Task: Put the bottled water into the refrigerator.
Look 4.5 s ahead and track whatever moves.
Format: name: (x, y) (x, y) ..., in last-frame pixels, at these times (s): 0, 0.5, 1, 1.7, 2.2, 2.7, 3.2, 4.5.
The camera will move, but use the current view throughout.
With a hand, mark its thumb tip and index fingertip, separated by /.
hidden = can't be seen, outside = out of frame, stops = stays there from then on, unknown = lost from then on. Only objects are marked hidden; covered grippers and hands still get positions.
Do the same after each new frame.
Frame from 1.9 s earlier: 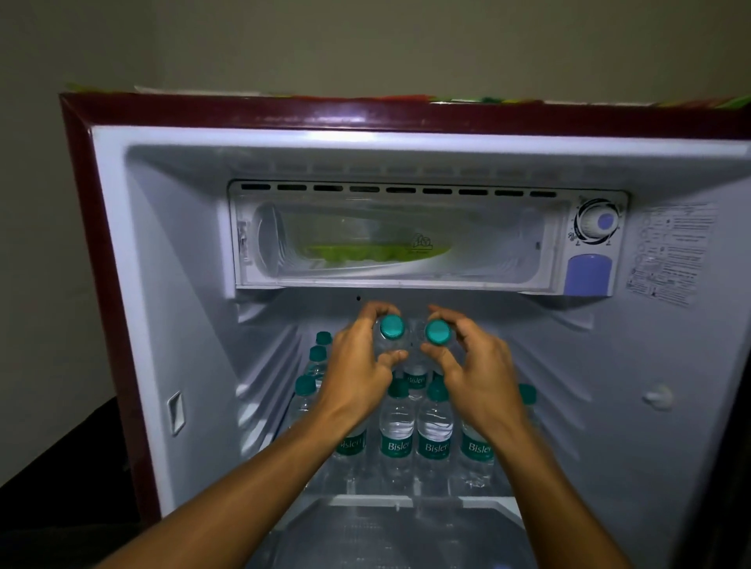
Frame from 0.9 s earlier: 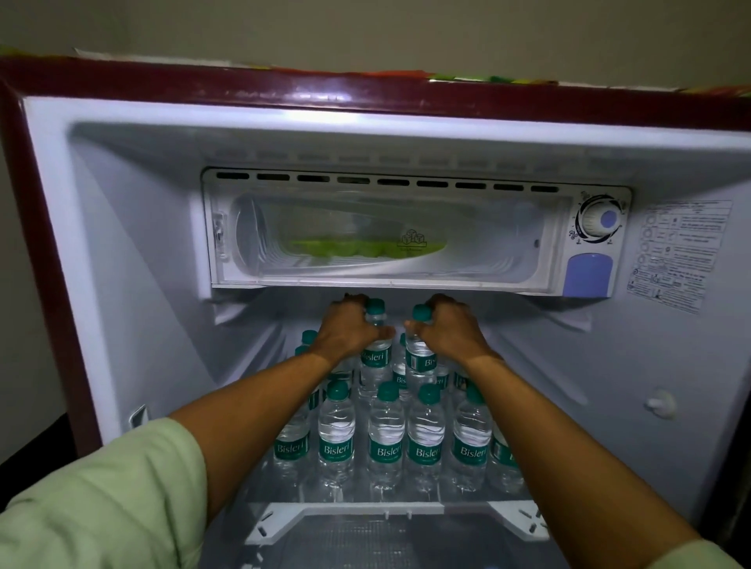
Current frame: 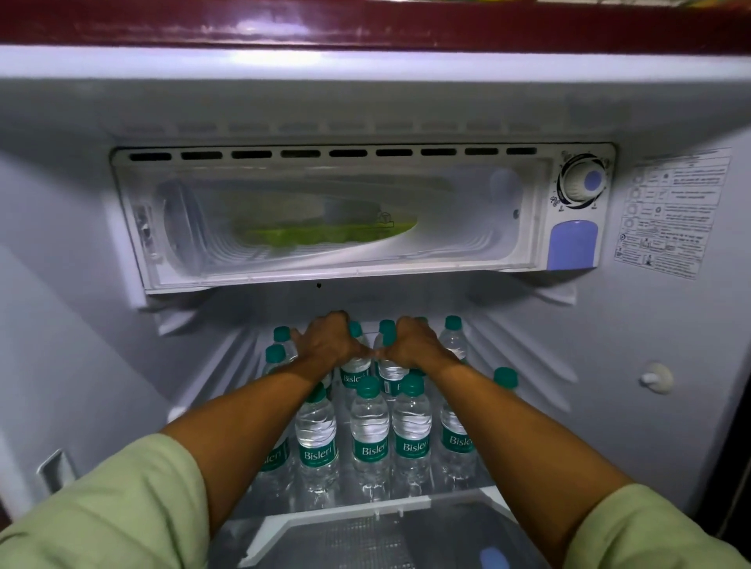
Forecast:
left hand: (376, 349)/(351, 332) (372, 365)/(348, 340) (379, 348)/(357, 337) (351, 323)/(331, 318) (328, 349)/(312, 329) (226, 490)/(207, 447) outside outside
right hand: (368, 352)/(391, 337) (370, 355)/(387, 336) (373, 347)/(391, 336) (375, 331)/(382, 316) (361, 335)/(358, 318) (264, 465)/(259, 440) outside outside

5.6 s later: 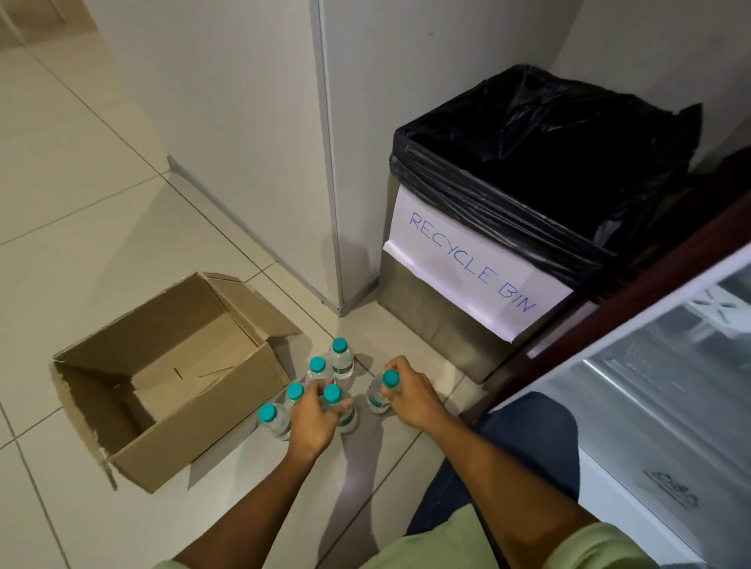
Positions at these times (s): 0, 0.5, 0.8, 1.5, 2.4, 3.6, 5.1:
small water bottle with teal cap: (340, 408) (369, 386) (425, 381) outside hidden hidden outside
small water bottle with teal cap: (383, 392) (428, 387) (489, 393) outside hidden hidden outside
left hand: (351, 399)/(337, 384) (373, 372)/(373, 351) (436, 361)/(431, 329) outside unknown
right hand: (385, 387)/(388, 372) (434, 382)/(431, 363) (492, 380)/(492, 355) outside unknown

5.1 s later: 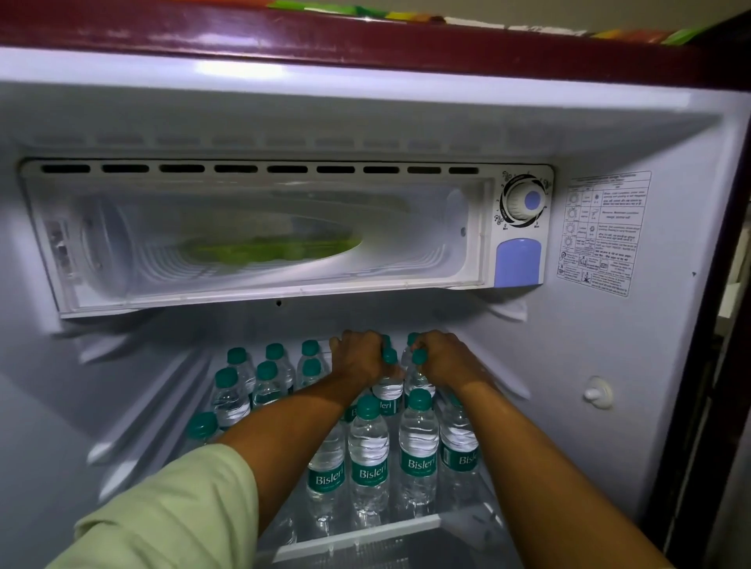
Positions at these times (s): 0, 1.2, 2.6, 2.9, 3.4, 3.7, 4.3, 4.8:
small water bottle with teal cap: (388, 388) (388, 390) (358, 420) (358, 420) (358, 420) (358, 420) hidden hidden
small water bottle with teal cap: (420, 378) (419, 378) (397, 402) (397, 402) (397, 402) (397, 402) hidden hidden
left hand: (404, 368)/(382, 354) (401, 354)/(378, 355) (376, 340)/(354, 341) (341, 370)/(330, 350) (261, 479)/(257, 438) outside outside unknown
right hand: (420, 365)/(414, 342) (423, 364)/(417, 339) (409, 331)/(389, 326) (370, 363)/(347, 354) (284, 445)/(259, 431) outside outside unknown

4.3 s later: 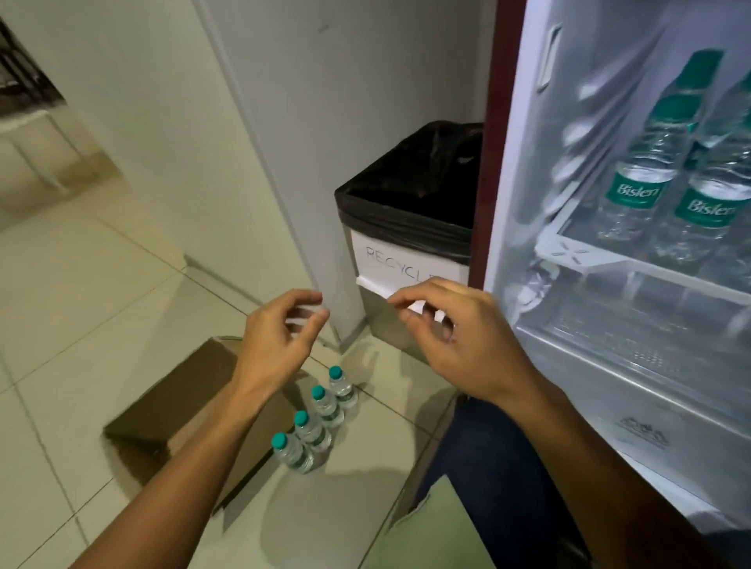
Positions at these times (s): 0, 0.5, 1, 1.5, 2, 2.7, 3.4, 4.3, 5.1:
small water bottle with teal cap: (292, 453) (292, 453) (294, 446) (294, 448) (313, 434) (350, 403) (388, 390) (444, 374) outside
small water bottle with teal cap: (311, 431) (311, 431) (311, 431) (311, 431) (311, 431) (311, 431) (311, 429) (358, 384) (604, 259)
left hand: (325, 308)/(324, 292) (299, 412)/(288, 392) (306, 444)/(292, 418) (304, 448)/(292, 430) (324, 430)/(306, 405) (301, 358)/(310, 371) (325, 426)/(301, 416) (364, 388)/(351, 361) (635, 292)/(618, 213)
right hand: (405, 311)/(391, 299) (330, 372)/(317, 356) (323, 402)/(314, 380) (331, 413)/(323, 391) (330, 443)/(322, 400) (344, 427)/(344, 397) (376, 413)/(384, 382) (427, 401)/(436, 352) (691, 329)/(726, 244)

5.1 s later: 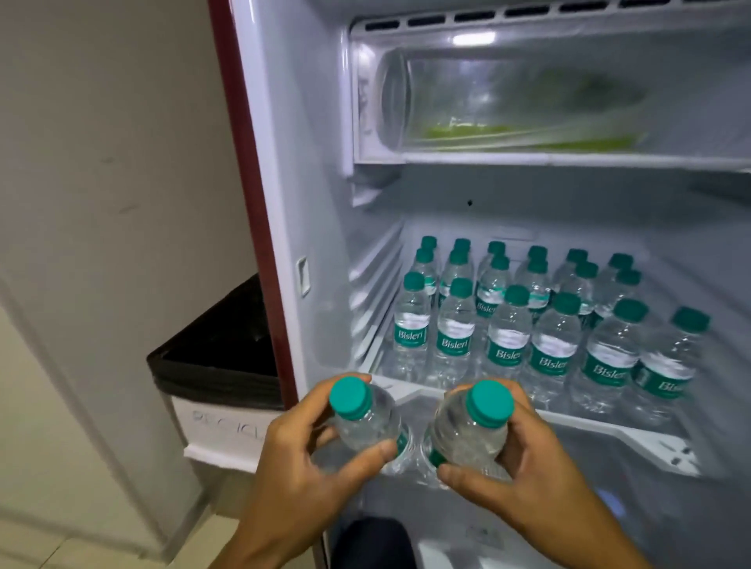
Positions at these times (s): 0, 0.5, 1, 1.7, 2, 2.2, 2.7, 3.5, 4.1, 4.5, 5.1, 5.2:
small water bottle with teal cap: (465, 434) (532, 295) (521, 235) (494, 241) (483, 243) (476, 252) (464, 267) (452, 278) (454, 279) (452, 283) hidden hidden
small water bottle with teal cap: (371, 425) (441, 290) (469, 212) (446, 236) (445, 238) (442, 244) (431, 273) (425, 280) (425, 282) (426, 283) (420, 273) (420, 273)
left hand: (395, 450)/(373, 383) (473, 320)/(460, 250) (481, 238)/(491, 177) (456, 243)/(449, 213) (457, 240)/(448, 208) (458, 243)/(447, 211) (442, 274)/(427, 245) (439, 293)/(422, 276) (427, 276)/(422, 269) (426, 271)/(422, 264) (437, 291)/(404, 261) (440, 291)/(410, 267)
right hand: (435, 474)/(445, 392) (492, 331)/(533, 255) (499, 261)/(519, 200) (470, 249)/(496, 220) (463, 249)/(491, 209) (457, 258)/(479, 222) (445, 278)/(468, 242) (439, 294)/(459, 262) (446, 274)/(458, 272) (446, 269)/(458, 271) (435, 285)/(455, 260) (435, 286)/(453, 266)

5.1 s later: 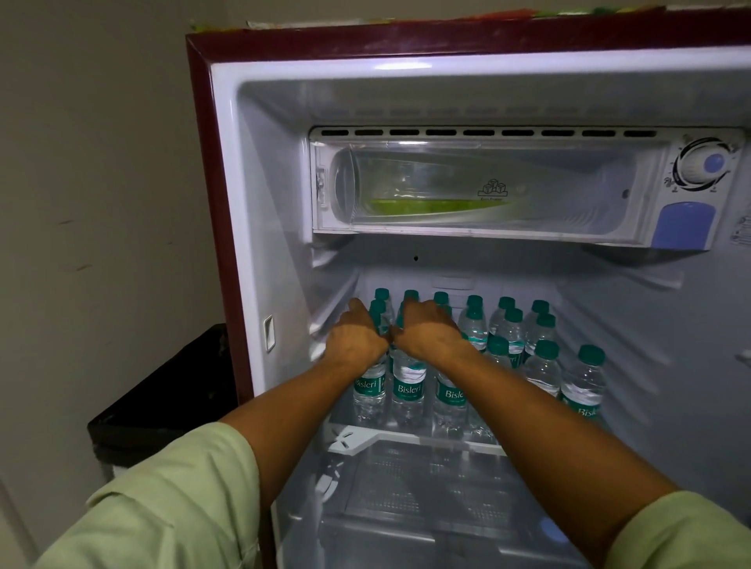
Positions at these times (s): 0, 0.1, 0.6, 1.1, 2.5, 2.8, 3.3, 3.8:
left hand: (391, 338)/(360, 311) (393, 338)/(366, 317) (387, 339)/(361, 326) (385, 337)/(362, 325) (383, 332)/(372, 311) (369, 375)/(367, 349) (294, 447)/(286, 412) (99, 552)/(90, 534)
right hand: (389, 332)/(405, 309) (388, 333)/(404, 315) (384, 335)/(398, 317) (386, 331)/(404, 328) (390, 315)/(393, 302) (364, 350)/(361, 340) (301, 433)/(296, 407) (194, 546)/(189, 515)

